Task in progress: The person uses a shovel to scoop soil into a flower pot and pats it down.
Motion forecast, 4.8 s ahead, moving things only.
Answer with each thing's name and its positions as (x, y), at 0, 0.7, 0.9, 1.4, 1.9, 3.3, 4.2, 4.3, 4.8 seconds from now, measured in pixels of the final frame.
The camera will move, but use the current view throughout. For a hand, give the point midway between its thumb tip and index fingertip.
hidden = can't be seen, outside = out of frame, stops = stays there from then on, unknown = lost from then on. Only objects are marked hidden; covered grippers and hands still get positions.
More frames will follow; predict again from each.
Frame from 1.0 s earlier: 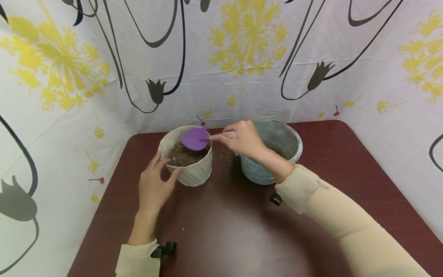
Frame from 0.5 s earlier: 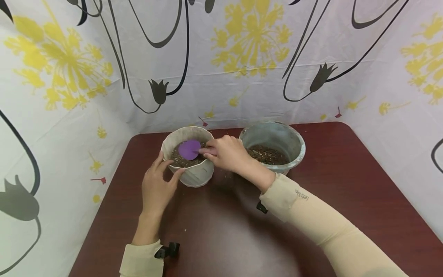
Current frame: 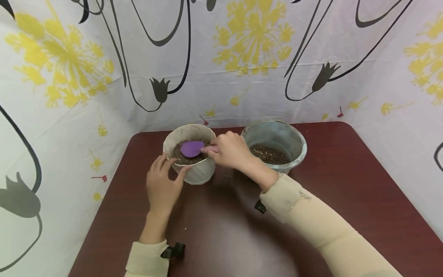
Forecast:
small purple shovel: (201, 148) (202, 145) (205, 142) (201, 148) (200, 147) (208, 142) stops
left hand: (186, 164) (193, 166) (190, 164) (191, 164) (201, 165) (196, 168) stops
right hand: (212, 151) (209, 146) (211, 146) (208, 149) (208, 148) (213, 143) (217, 141) (216, 140) (217, 138)

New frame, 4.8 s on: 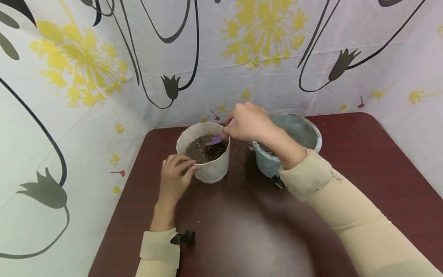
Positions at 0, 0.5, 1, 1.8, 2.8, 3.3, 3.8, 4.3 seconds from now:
small purple shovel: (221, 137) (221, 142) (218, 140) (219, 145) (222, 141) (215, 145) (222, 141) (223, 142)
left hand: (204, 164) (206, 165) (209, 165) (202, 164) (209, 162) (214, 163) (213, 162) (211, 163)
right hand: (226, 133) (227, 137) (224, 139) (224, 146) (226, 141) (221, 146) (226, 141) (228, 142)

